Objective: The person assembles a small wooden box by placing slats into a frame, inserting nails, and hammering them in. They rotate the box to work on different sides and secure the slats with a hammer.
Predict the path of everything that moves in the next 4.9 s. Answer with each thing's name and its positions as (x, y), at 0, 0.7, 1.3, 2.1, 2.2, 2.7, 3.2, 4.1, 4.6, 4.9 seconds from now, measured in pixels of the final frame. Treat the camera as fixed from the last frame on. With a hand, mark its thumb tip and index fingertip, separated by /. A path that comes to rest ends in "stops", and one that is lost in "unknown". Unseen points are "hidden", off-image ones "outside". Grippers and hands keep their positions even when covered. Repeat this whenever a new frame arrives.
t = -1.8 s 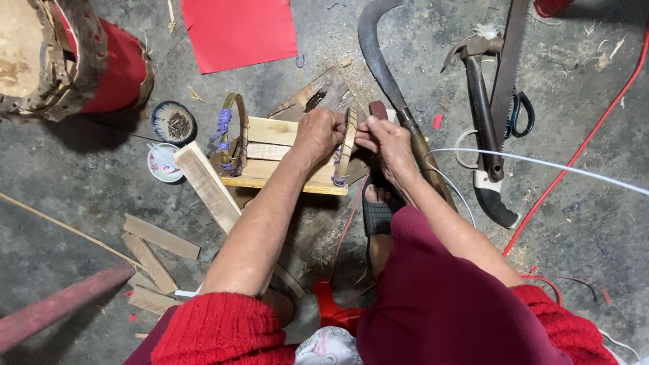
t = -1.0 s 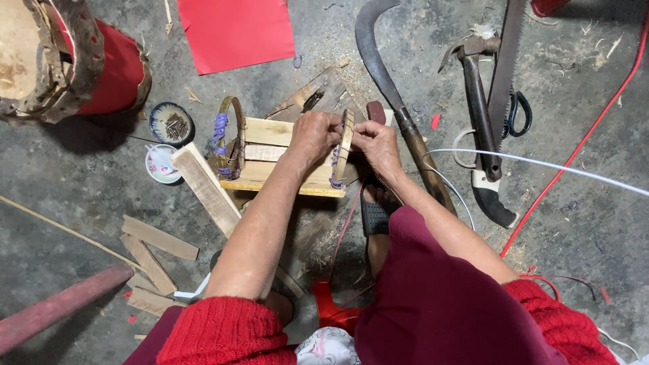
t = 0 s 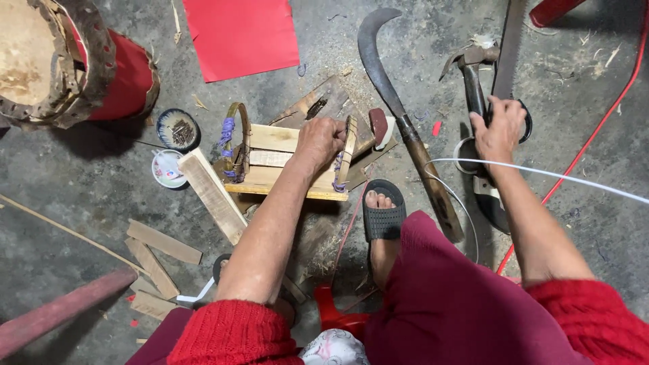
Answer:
claw hammer: (479, 112) (521, 127) (419, 192) (391, 170) (391, 171) (392, 170) (389, 171) (386, 172) (395, 170) (394, 172)
right hand: (474, 115)/(489, 99) (510, 138)/(513, 142) (415, 204)/(415, 200) (387, 179)/(393, 179) (388, 180)/(395, 180) (387, 180)/(397, 183) (386, 180)/(392, 181) (382, 183)/(392, 183) (391, 180)/(395, 184) (392, 183)/(396, 184)

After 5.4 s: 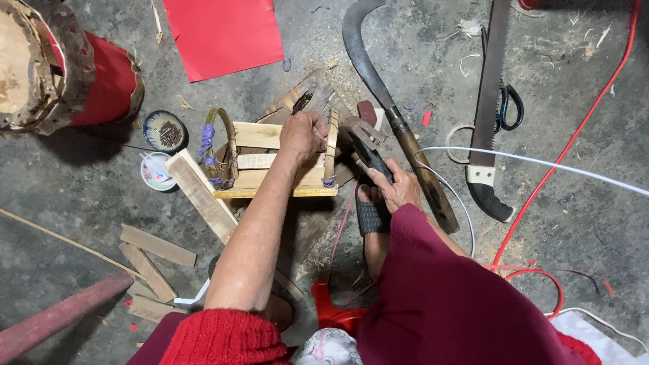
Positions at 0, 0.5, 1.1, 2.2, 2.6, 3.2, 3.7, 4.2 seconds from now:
claw hammer: (376, 162) (378, 163) (379, 160) (381, 166) (376, 168) (376, 165) (400, 195) (485, 179)
left hand: (321, 142)/(323, 136) (320, 133)/(326, 134) (320, 134)/(328, 136) (318, 139)/(323, 135) (319, 139)/(322, 133) (319, 142)/(322, 135) (320, 137)/(334, 121) (302, 138)/(308, 117)
right hand: (370, 169)/(374, 169) (374, 170)/(378, 169) (376, 168)/(379, 169) (376, 172)/(380, 169) (374, 172)/(378, 168) (374, 176)/(378, 172) (402, 206)/(406, 201) (475, 184)/(491, 181)

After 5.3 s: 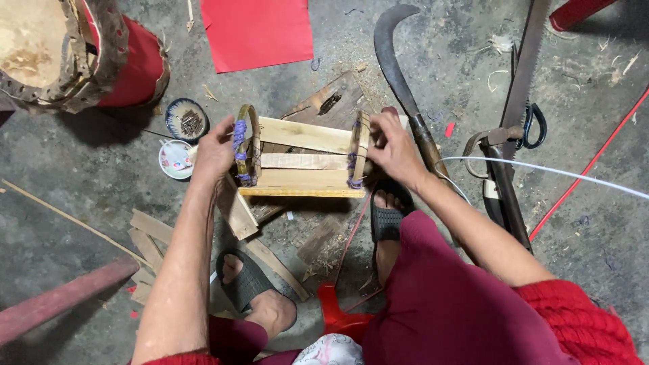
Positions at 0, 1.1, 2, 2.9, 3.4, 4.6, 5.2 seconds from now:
small wooden slat box with bamboo hoops: (302, 160) (311, 170) (313, 179) (319, 189) (312, 175) (317, 178) (309, 167)
left hand: (240, 136)/(232, 117) (267, 134)/(262, 122) (268, 142)/(262, 119) (274, 171)/(266, 136) (233, 119)/(243, 107) (287, 152)/(312, 159) (294, 135)/(309, 145)
right hand: (359, 144)/(366, 124) (352, 139)/(358, 134) (356, 143)/(352, 139) (359, 157)/(350, 147) (357, 159)/(350, 151) (364, 125)/(356, 115) (364, 138)/(355, 121)

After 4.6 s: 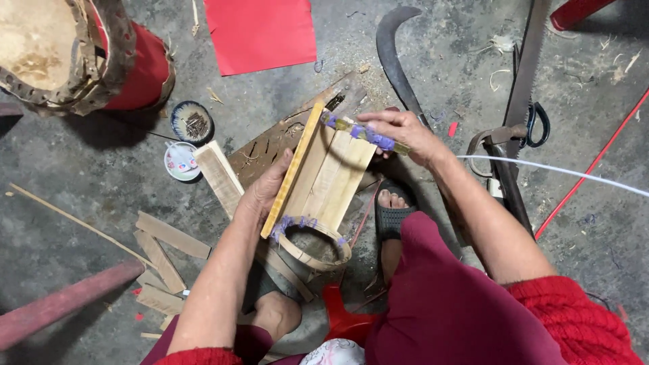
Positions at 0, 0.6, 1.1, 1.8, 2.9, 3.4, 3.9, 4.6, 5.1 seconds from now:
small wooden slat box with bamboo hoops: (322, 177) (314, 167) (314, 160) (311, 148) (309, 151) stops
left hand: (293, 152)/(317, 159) (300, 134)/(314, 145) (285, 164)/(288, 149) (312, 133)/(315, 126) (352, 159)/(352, 158) (346, 153)/(349, 155) (349, 152)/(354, 154) (347, 146)/(351, 149) (345, 147)/(346, 146)
right hand: (369, 124)/(361, 114) (368, 138)/(360, 121) (374, 131)/(366, 119) (376, 142)/(374, 132) (372, 144)/(371, 135) (372, 149)/(371, 143) (373, 149)/(371, 143) (378, 154)/(369, 142) (378, 155)/(368, 143)

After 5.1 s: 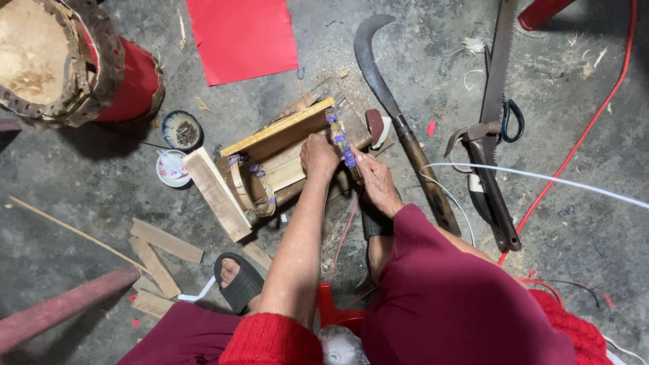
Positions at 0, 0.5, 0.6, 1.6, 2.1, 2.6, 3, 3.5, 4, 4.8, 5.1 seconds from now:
small wooden slat box with bamboo hoops: (289, 155) (293, 156) (293, 156) (304, 156) (315, 156) (310, 156) (314, 159) (315, 159) (312, 158) (300, 152) (296, 154)
small metal nail: hidden hidden hidden hidden hidden hidden hidden (193, 134) (188, 131) (309, 190) (336, 152)
left hand: (328, 150)/(329, 149) (339, 152)/(337, 150) (339, 152)/(337, 151) (341, 159)/(346, 156) (278, 255)/(271, 258) (191, 146)/(196, 143) (196, 145)/(201, 141) (197, 144)/(201, 143) (190, 138)/(192, 139) (305, 199)/(310, 194) (339, 159)/(340, 154)
right hand: (358, 155)/(348, 145) (355, 149)/(354, 145) (356, 151)/(355, 146) (363, 148)/(361, 143) (358, 149)/(364, 146) (342, 147)/(351, 148) (351, 148)/(357, 145) (351, 148)/(355, 142) (350, 147)/(354, 144) (359, 144)/(359, 139) (356, 146)/(357, 139)

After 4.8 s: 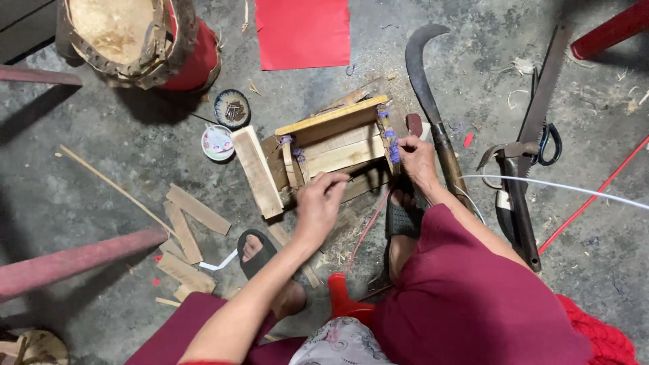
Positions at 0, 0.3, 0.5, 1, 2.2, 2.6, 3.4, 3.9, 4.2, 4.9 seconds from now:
small metal nail: (349, 179) (375, 149) (381, 143) hidden hidden hidden (402, 145) (393, 146) (391, 148) hidden
left hand: (344, 187)/(350, 183) (376, 156)/(378, 152) (377, 152)/(382, 151) (373, 152)/(379, 139) (377, 146)/(376, 139) (377, 152)/(377, 138) (384, 154)/(376, 139) (377, 130)/(387, 139) (371, 138)/(374, 144) (369, 128)/(380, 140)
right hand: (394, 146)/(395, 140) (392, 147)/(393, 141) (399, 150)/(395, 141) (388, 145)/(388, 151) (399, 153)/(397, 155) (398, 151)/(402, 158) (402, 147)/(404, 144) (396, 146)/(394, 143) (396, 152)/(393, 147) (398, 140)/(397, 138)

